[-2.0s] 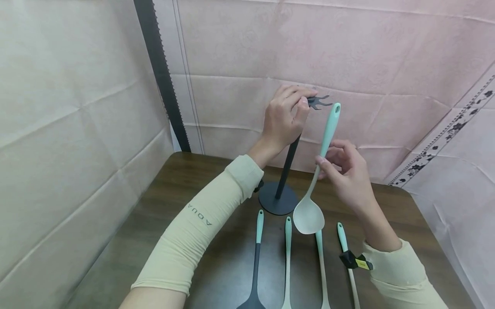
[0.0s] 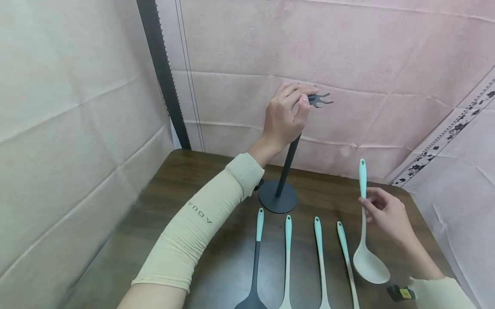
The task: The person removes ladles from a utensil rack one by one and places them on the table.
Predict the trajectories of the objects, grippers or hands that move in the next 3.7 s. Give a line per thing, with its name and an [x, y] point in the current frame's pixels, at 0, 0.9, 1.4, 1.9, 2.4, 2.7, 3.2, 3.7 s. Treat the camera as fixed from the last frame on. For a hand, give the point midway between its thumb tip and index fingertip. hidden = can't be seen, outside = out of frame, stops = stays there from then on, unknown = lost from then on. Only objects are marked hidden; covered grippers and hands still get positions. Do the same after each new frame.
white ladle with mint handle: [364, 218] [372, 249] [377, 258] [374, 263] [374, 267] [373, 271] [378, 272] [378, 272]
right hand: [359, 195] [365, 223] [369, 237] [366, 248] [364, 253] [364, 257] [369, 258] [369, 258]

